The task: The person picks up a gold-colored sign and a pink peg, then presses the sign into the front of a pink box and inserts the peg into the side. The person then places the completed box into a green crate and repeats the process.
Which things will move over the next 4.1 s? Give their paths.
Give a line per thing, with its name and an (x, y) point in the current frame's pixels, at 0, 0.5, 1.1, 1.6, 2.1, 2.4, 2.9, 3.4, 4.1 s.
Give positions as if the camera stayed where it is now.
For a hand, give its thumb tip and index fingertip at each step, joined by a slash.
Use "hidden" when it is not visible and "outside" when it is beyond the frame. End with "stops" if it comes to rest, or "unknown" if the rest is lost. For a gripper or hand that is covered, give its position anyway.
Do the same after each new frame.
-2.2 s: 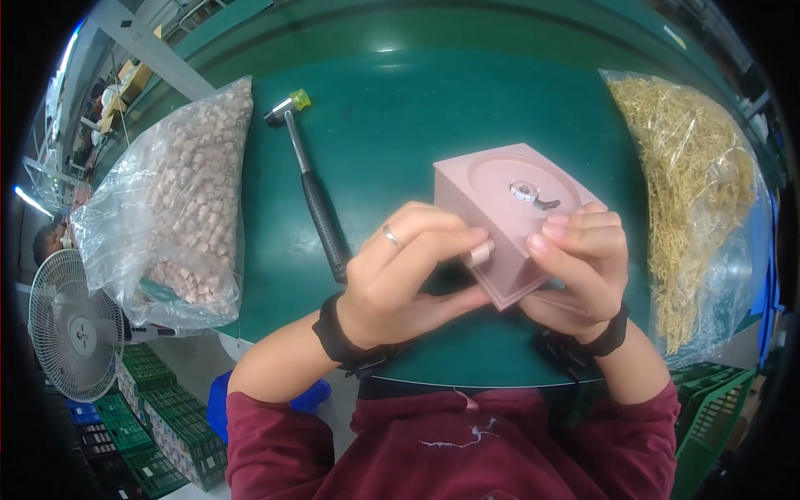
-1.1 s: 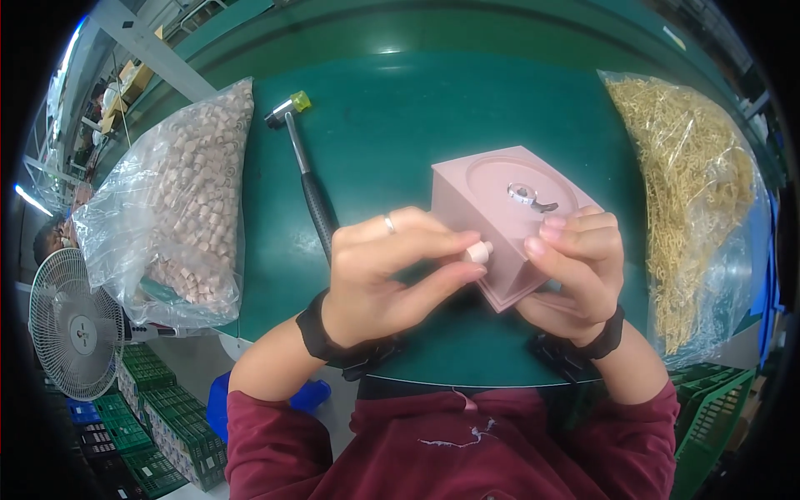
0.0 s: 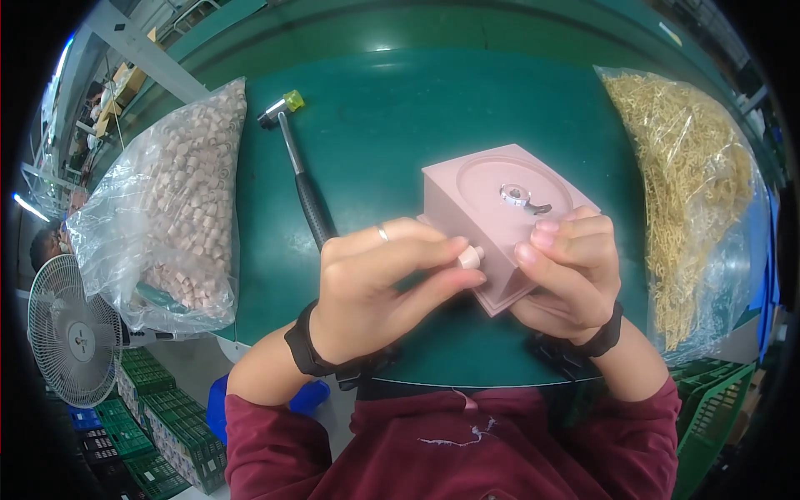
pink box: (502, 221) (491, 228) (496, 224) (504, 223) (547, 208) (594, 202) (725, 307) hidden (622, 498)
small pink peg: (470, 257) (468, 266) (464, 268) (480, 259) (529, 234) (585, 181) (726, 301) (650, 463) (623, 494)
left hand: (465, 277)/(463, 242) (466, 277)/(464, 243) (464, 273)/(458, 244) (470, 274)/(477, 238) (508, 252)/(507, 176) (542, 223)/(521, 157) (681, 318)/(697, 270) (694, 452)/(719, 451) (689, 397)/(706, 380)
right hand: (509, 263)/(514, 257) (500, 265)/(509, 253) (505, 263)/(510, 258) (516, 260)/(523, 243) (552, 249)/(591, 211) (642, 248)/(688, 170) (759, 337)/(726, 277) unknown

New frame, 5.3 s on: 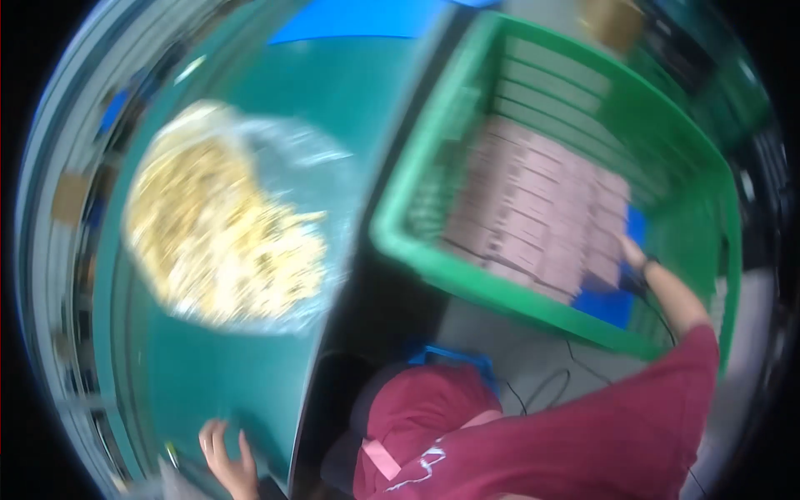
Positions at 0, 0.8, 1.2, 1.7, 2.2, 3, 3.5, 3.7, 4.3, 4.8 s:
gold "Blessed" sign: hidden hidden hidden hidden outside outside stops
left hand: (239, 442)/(226, 430) outside outside outside outside outside stops
right hand: (614, 232)/(605, 232) (219, 316)/(215, 308) (215, 347)/(214, 344) (134, 404)/(132, 388) outside (202, 499)/(205, 498) stops

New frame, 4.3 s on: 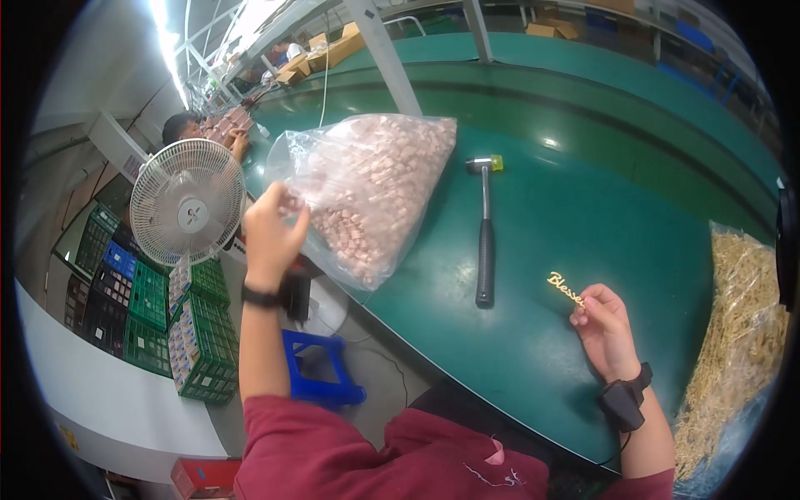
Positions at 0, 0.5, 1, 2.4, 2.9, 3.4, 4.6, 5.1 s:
gold "Blessed" sign: (566, 290) (569, 283) (582, 269) (582, 265) (579, 262) (585, 263) stops
small pink peg: (291, 205) hidden hidden (558, 255) (556, 255) hidden hidden hidden
left hand: (304, 205)/(295, 198) (550, 243)/(566, 248) (580, 252)/(584, 257) (587, 268)/(582, 270) (585, 268)/(581, 268) (580, 242)/(582, 266) stops
right hand: (588, 296)/(587, 297) (585, 300)/(584, 296) (597, 282)/(594, 278) (595, 281)/(587, 280) stops

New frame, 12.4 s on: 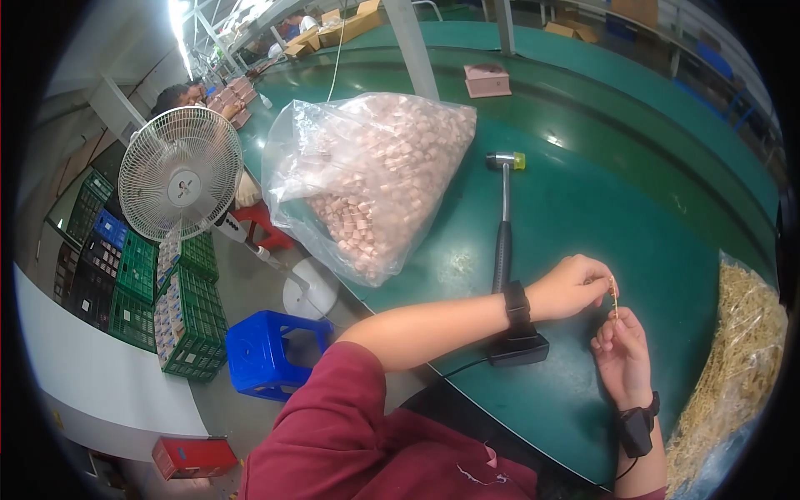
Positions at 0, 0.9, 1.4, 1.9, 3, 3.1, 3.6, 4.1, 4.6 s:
gold "Blessed" sign: (615, 299) (610, 316) (611, 306) (612, 308) (646, 255) (645, 255) (638, 300) (678, 320) (655, 281)
pink box: (488, 81) (488, 81) (488, 81) (488, 81) (627, 117) (631, 119) (688, 182) (712, 335) (682, 283)
left hand: (609, 284)/(611, 297) (603, 301)/(605, 314) (604, 294)/(607, 306) (606, 293)/(607, 305) (612, 128)/(588, 89) (615, 130)/(593, 97) (662, 202)/(658, 117) (640, 332)/(655, 238) (617, 295)/(635, 242)
right hand: (619, 320)/(613, 313) (613, 339)/(608, 334) (614, 329)/(609, 325) (615, 330)/(608, 322) (651, 275)/(642, 270) (651, 275)/(641, 271) (643, 317)/(641, 315) (662, 337)/(666, 328) (672, 307)/(669, 284)

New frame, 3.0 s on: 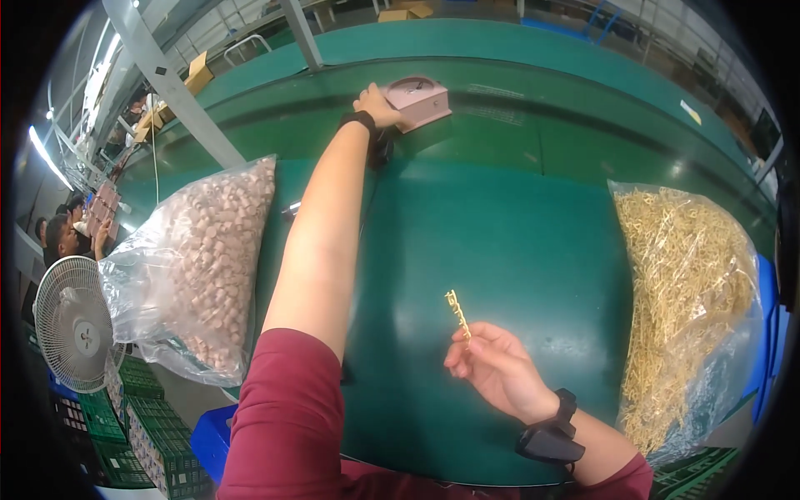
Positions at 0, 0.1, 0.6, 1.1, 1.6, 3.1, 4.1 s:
gold "Blessed" sign: (459, 315) (457, 314) (440, 403) (491, 444) (436, 401) (464, 397) (429, 408)
pink box: (416, 102) (422, 103) (404, 280) outside outside (422, 464) (408, 454)
left hand: (410, 121)/(371, 88) (415, 123)/(381, 94) (436, 258)/(366, 127) (429, 465)/(386, 376) (410, 401)/(397, 344) (436, 397)/(428, 333) (429, 425)/(401, 321)
right hand: (474, 341)/(457, 338) (474, 341)/(457, 338) (457, 419)/(453, 419) (473, 459)/(474, 453) (487, 418)/(454, 411) (497, 413)/(536, 326) (448, 425)/(483, 336)

